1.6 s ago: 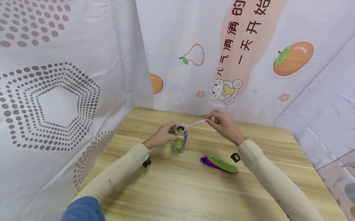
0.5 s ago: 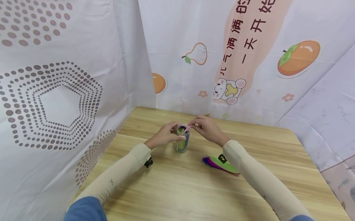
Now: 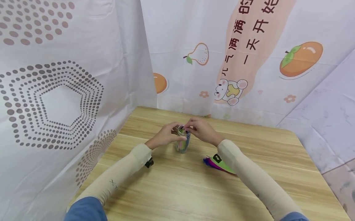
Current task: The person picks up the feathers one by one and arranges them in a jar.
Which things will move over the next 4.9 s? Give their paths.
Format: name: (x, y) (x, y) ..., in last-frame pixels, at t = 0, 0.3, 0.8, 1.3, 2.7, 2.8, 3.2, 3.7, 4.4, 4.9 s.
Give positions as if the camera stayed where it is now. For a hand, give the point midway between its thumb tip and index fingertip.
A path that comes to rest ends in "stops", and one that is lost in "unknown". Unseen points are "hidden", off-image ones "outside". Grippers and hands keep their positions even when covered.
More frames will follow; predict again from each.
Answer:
light pink feather: (183, 138) (182, 142) stops
right hand: (184, 131) (184, 129) (184, 130) (187, 128) (220, 150) (221, 151) (224, 157) (227, 164) (232, 169) (234, 172)

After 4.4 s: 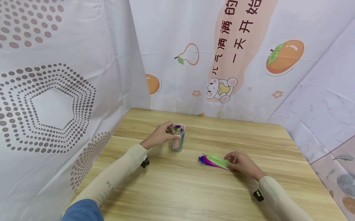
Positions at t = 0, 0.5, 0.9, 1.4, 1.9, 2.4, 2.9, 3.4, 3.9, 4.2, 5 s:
green feather: (219, 161) (219, 161) (218, 161) (218, 155) (217, 157) (218, 155) (218, 150) (219, 146) (220, 144) (219, 142) (217, 137)
right hand: (225, 164) (227, 167) (228, 163) (230, 157) (229, 158) (229, 154) (229, 149) (229, 145) (229, 142) (228, 140) (226, 136)

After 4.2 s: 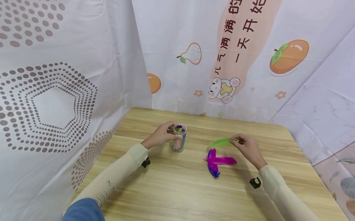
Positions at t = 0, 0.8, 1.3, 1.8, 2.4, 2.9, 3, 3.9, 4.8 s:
green feather: (221, 142) (219, 138) (217, 135) (215, 131) (213, 128) (210, 123) (210, 122) (200, 120) (190, 123)
right hand: (230, 141) (229, 136) (227, 133) (225, 130) (224, 127) (222, 122) (221, 121) (212, 118) (199, 121)

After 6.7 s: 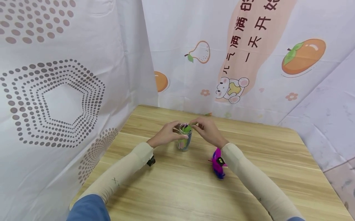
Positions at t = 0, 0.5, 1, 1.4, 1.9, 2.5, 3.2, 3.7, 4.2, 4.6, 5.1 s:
right hand: (189, 126) (184, 127) (184, 126) (185, 127) (190, 126) (202, 129) (213, 137) (219, 141) (223, 145) (225, 150) (230, 156)

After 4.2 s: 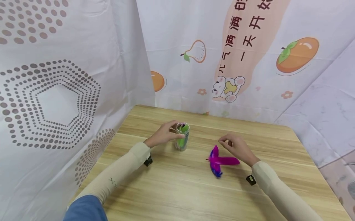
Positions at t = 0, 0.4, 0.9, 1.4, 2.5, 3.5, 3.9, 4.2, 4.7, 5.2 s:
magenta feather: (225, 161) (225, 161) (225, 161) (224, 161) (225, 159) (226, 153) (226, 151) (226, 150) (226, 148) (226, 146)
right hand: (219, 144) (222, 148) (227, 154) (229, 161) (232, 162) (237, 155) (238, 153) (238, 151) (238, 149) (238, 147)

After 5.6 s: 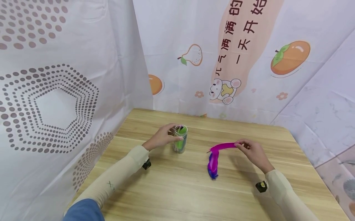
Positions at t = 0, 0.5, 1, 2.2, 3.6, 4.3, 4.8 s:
magenta feather: (224, 145) (221, 143) (219, 139) (213, 134) (205, 124) (200, 122) (197, 123)
right hand: (235, 146) (234, 143) (232, 139) (226, 132) (219, 124) (214, 122) (207, 122)

